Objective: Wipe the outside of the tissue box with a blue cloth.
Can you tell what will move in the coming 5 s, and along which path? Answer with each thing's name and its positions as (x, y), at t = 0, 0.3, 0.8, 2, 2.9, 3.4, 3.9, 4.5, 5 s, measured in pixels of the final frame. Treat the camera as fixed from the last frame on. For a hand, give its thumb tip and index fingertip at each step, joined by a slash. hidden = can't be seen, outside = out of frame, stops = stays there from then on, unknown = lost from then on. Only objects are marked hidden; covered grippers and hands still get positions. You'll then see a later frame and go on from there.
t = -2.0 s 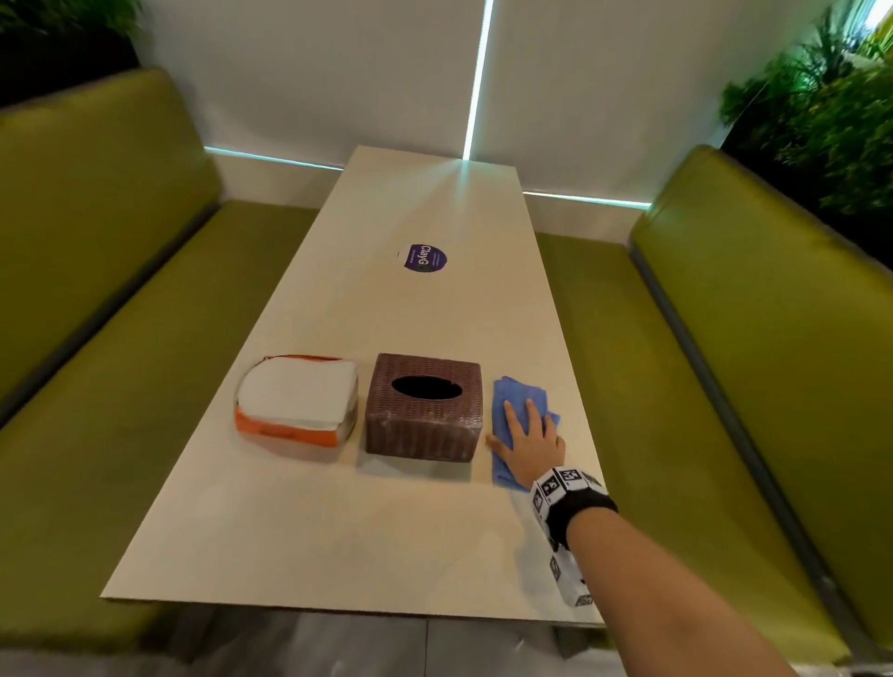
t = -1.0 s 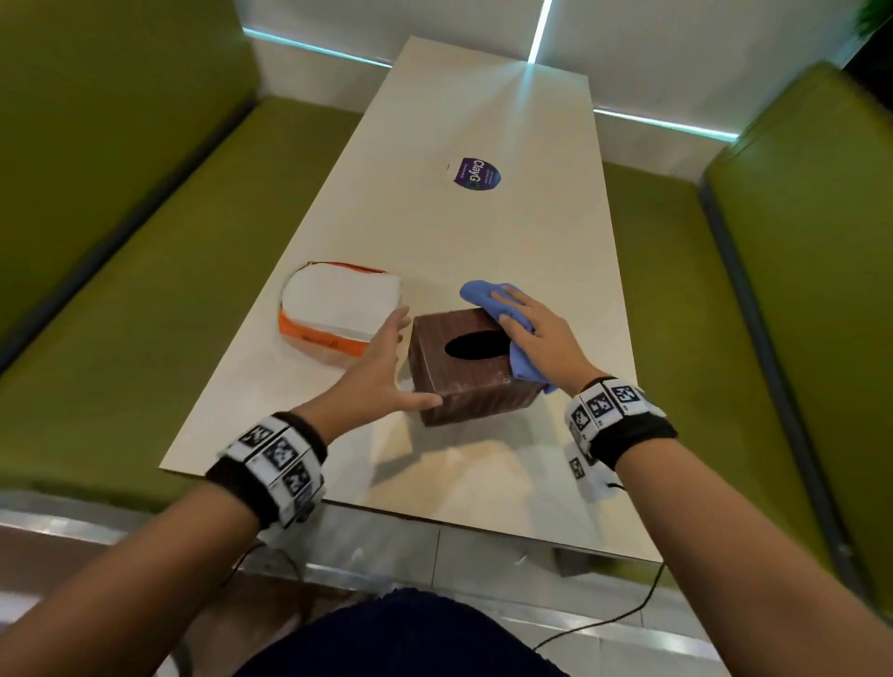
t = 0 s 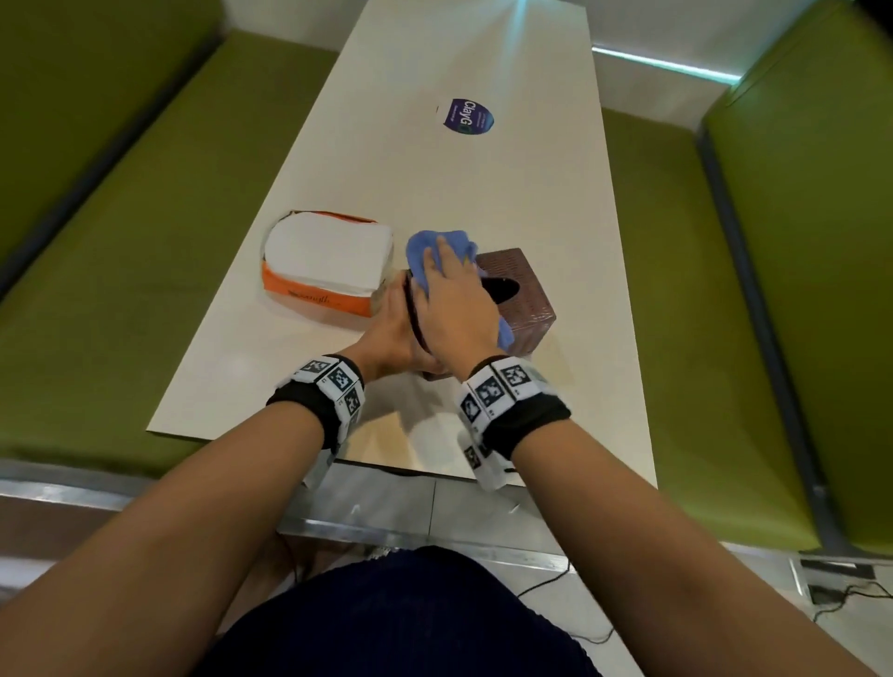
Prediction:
blue cloth: (449, 274) (538, 259) (497, 259) (434, 268) (517, 270) (553, 281) (514, 260) (485, 264) (563, 274)
left hand: (461, 360)/(411, 274) (462, 358)/(413, 274) (458, 359)/(414, 270) (455, 311)/(420, 269) (463, 350)/(413, 269) (460, 354)/(417, 270) (467, 355)/(417, 268) (468, 359)/(417, 269) (476, 352)/(423, 270)
right hand: (424, 281)/(429, 244) (550, 235)/(545, 248) (471, 273)/(478, 245) (414, 290)/(416, 261) (475, 306)/(499, 270) (568, 264)/(568, 276) (496, 280)/(514, 255) (477, 296)/(495, 271) (585, 262)/(580, 279)

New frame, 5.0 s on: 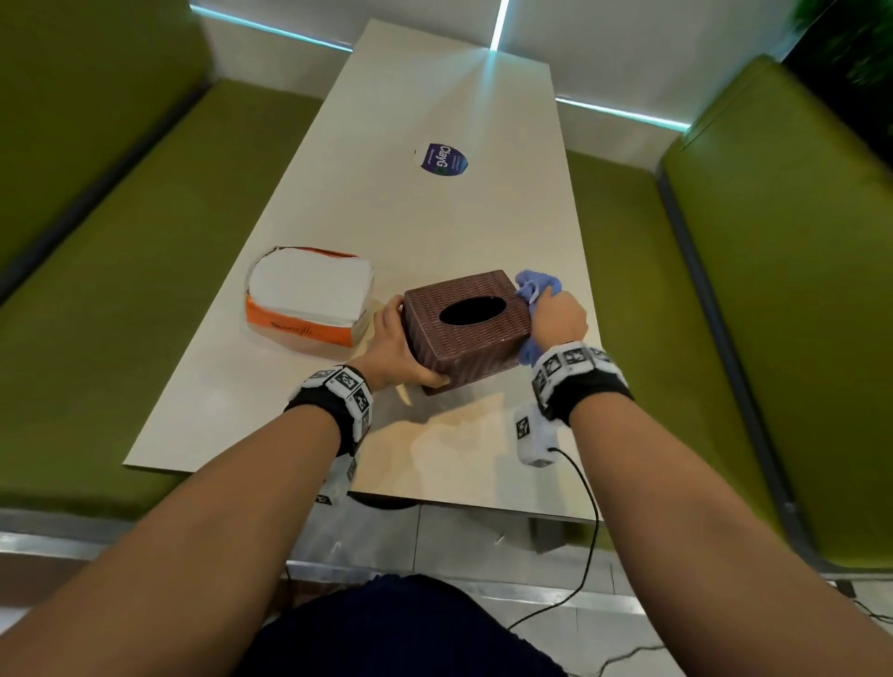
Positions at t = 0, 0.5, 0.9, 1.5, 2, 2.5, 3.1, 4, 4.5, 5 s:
blue cloth: (534, 303) (554, 329) (556, 321) (465, 290) (440, 285) (428, 282) (438, 293) (495, 266) (522, 290) (531, 339)
brown woven tissue box: (467, 328) (477, 312) (466, 319) (470, 325) (477, 321) (474, 318) (476, 315) (475, 318) (469, 314) (467, 294)
brown tissue box base lid: hidden hidden (468, 352) (470, 360) (472, 356) (469, 355) (468, 353) (470, 353) (475, 348) (479, 320)
left hand: (453, 377)/(402, 301) (457, 334)/(420, 287) (433, 360)/(406, 290) (444, 365)/(419, 291) (445, 359)/(427, 290) (444, 358)/(424, 290) (449, 360)/(420, 283) (445, 357)/(433, 289) (449, 360)/(430, 283) (443, 348)/(423, 290)
right hand: (554, 292)/(550, 308) (554, 308)/(539, 318) (561, 293)/(547, 310) (468, 290)/(468, 256) (447, 291)/(439, 259) (432, 297)/(429, 260) (435, 282)/(434, 269) (469, 282)/(471, 269) (535, 269)/(534, 273) unknown

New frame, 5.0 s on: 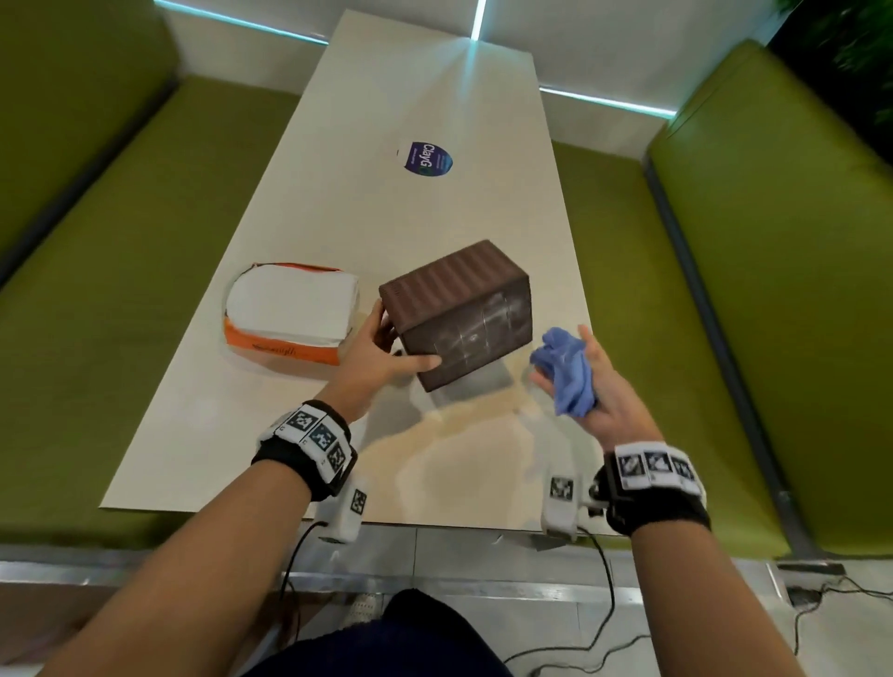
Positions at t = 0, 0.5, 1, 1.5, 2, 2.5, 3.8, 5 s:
blue cloth: (525, 352) (539, 414) (575, 337) (432, 287) (478, 286) (496, 292) (557, 414) (436, 300)
brown woven tissue box: (458, 307) (490, 308) (475, 311) (475, 316) (470, 319) (468, 316) (482, 322) (477, 340)
brown tissue box base lid: (470, 334) (496, 333) (475, 350) (465, 364) (471, 360) (472, 355) (475, 354) (484, 372)
left hand: (434, 365)/(411, 304) (457, 382)/(451, 319) (458, 350)/(447, 282) (458, 348)/(430, 280) (465, 356)/(420, 278) (463, 359)/(419, 275) (430, 361)/(393, 266) (441, 383)/(417, 308)

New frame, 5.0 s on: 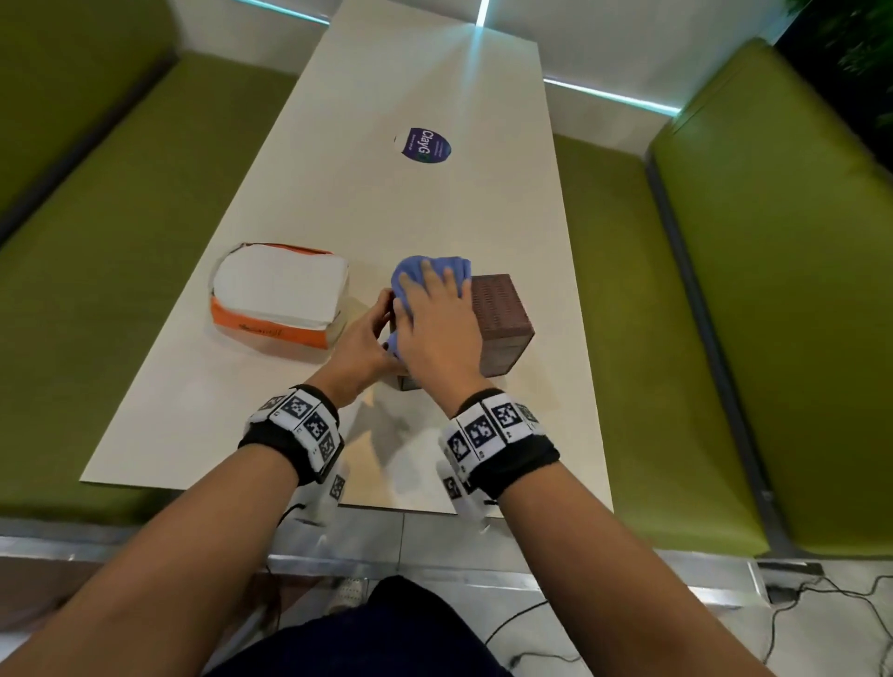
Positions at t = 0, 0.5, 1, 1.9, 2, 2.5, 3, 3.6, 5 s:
blue cloth: (426, 286) (501, 299) (515, 382) (559, 288) (485, 283) (447, 283) (466, 276) (516, 262) (483, 340)
brown woven tissue box: (466, 328) (448, 325) (443, 295) (457, 314) (452, 316) (453, 322) (448, 330) (451, 317) (422, 262)
brown tissue box base lid: (472, 360) (455, 363) (457, 317) (458, 350) (458, 353) (453, 363) (447, 370) (452, 343) (428, 252)
left hand: (427, 369)/(407, 294) (432, 371)/(409, 295) (415, 338)/(399, 294) (445, 352)/(430, 285) (455, 353)/(433, 286) (445, 360)/(428, 294) (440, 373)/(421, 295) (437, 343)/(426, 286) (414, 268)/(411, 268)
right hand: (401, 303)/(405, 272) (518, 263)/(514, 280) (527, 334)/(510, 339) (557, 244)/(556, 221) (485, 237)/(483, 213) (431, 278)/(429, 268) (434, 291)/(441, 264) (513, 227)/(501, 238) (476, 286)/(504, 250)

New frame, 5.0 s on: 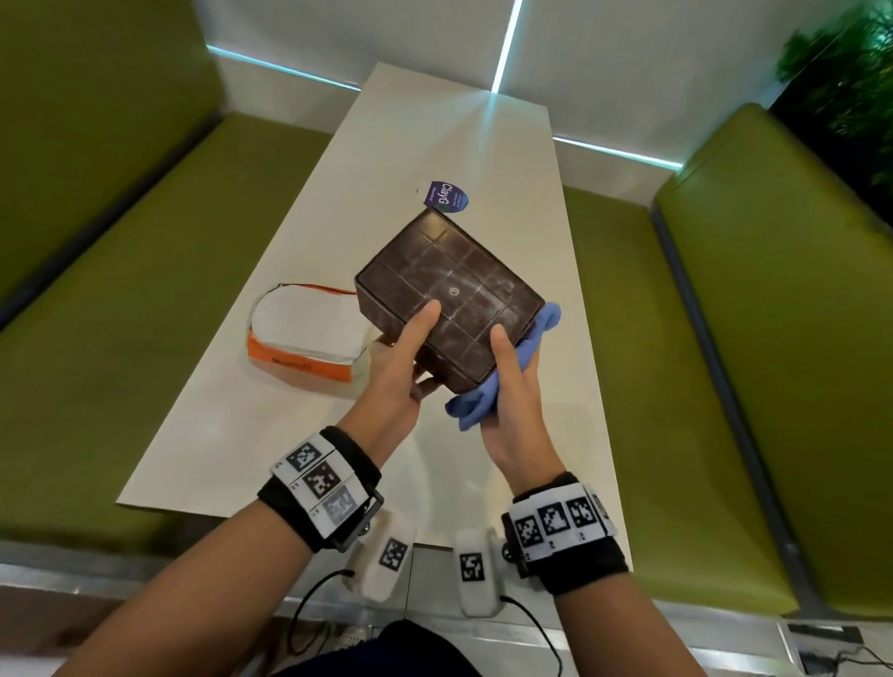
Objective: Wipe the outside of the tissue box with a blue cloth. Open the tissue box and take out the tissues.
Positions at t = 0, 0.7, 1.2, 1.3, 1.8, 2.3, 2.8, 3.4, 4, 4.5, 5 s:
blue cloth: (502, 377) (519, 391) (468, 361) (415, 372) (436, 360) (431, 357) (441, 353) (493, 340) (535, 374) (535, 401) (535, 401)
brown woven tissue box: (446, 304) (456, 379) (448, 380) (456, 380) (456, 376) (456, 373) (458, 370) (451, 370) (457, 370) (458, 368) (442, 358)
brown tissue box base lid: (452, 296) (458, 363) (442, 360) (452, 364) (452, 358) (452, 354) (458, 353) (447, 350) (457, 349) (459, 346) (442, 335)
left hand: (440, 310)/(435, 310) (436, 425)/(398, 320) (437, 417)/(411, 336) (441, 398)/(412, 345) (432, 397)/(405, 347) (428, 395)/(391, 341) (434, 399)/(395, 338) (438, 417)/(410, 339) (426, 416)/(400, 325) (423, 411)/(409, 322) (413, 403)/(401, 318)
right hand: (496, 327)/(522, 295) (523, 354)/(499, 360) (449, 391)/(459, 360) (394, 405)/(402, 369) (412, 387)/(425, 351) (404, 383)/(411, 351) (413, 377)/(426, 342) (500, 326)/(507, 311) (536, 360)/(538, 340) (539, 347)/(549, 332) (474, 404)/(466, 298)

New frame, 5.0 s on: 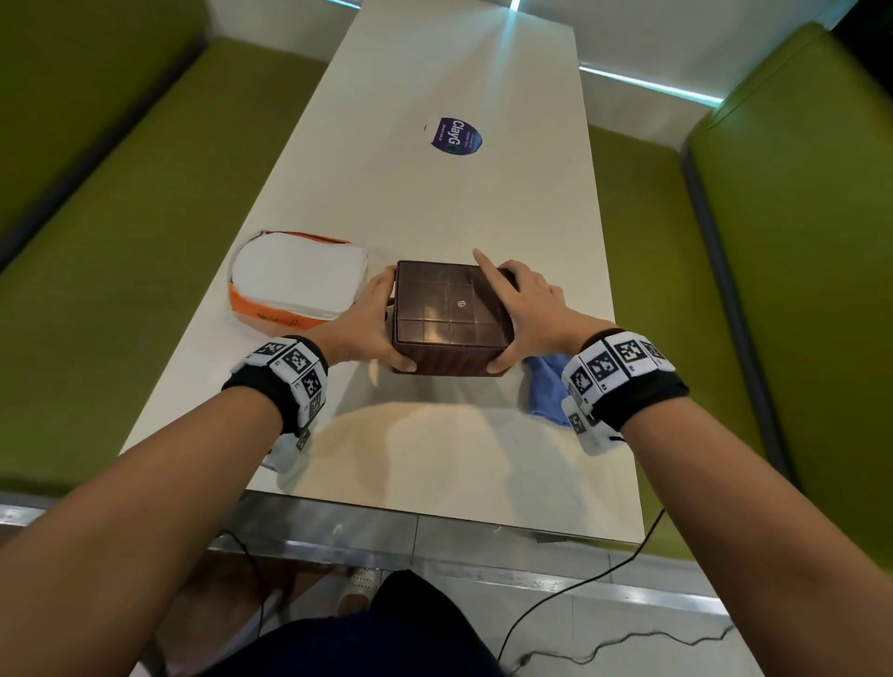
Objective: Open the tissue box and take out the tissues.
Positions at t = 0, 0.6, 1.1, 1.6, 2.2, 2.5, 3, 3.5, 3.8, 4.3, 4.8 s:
brown tissue box base lid: (453, 304) (453, 296) (482, 256) (448, 442) (418, 441) (336, 466) stops
stack of white tissues: (299, 274) (299, 274) (299, 274) (299, 274) (299, 274) (299, 274) (313, 289) (307, 288) (306, 291) (291, 253) (315, 206)
left hand: (420, 370)/(407, 276) (420, 369)/(406, 275) (415, 357)/(392, 274) (404, 346)/(391, 296) (298, 308)/(308, 292) (291, 245)/(313, 240) (311, 302)/(309, 274) (310, 317)/(305, 279) (306, 324)/(307, 278) (276, 280)/(276, 225) (257, 185)/(249, 167)
right hand: (486, 372)/(480, 255) (486, 347)/(479, 270) (543, 277)/(530, 260) (486, 392)/(464, 379) (467, 398)/(458, 383) (312, 320)/(306, 285) (318, 332)/(318, 337) (311, 314)/(315, 258) (317, 317)/(326, 277) (306, 272)/(330, 273) (343, 220)/(359, 201)

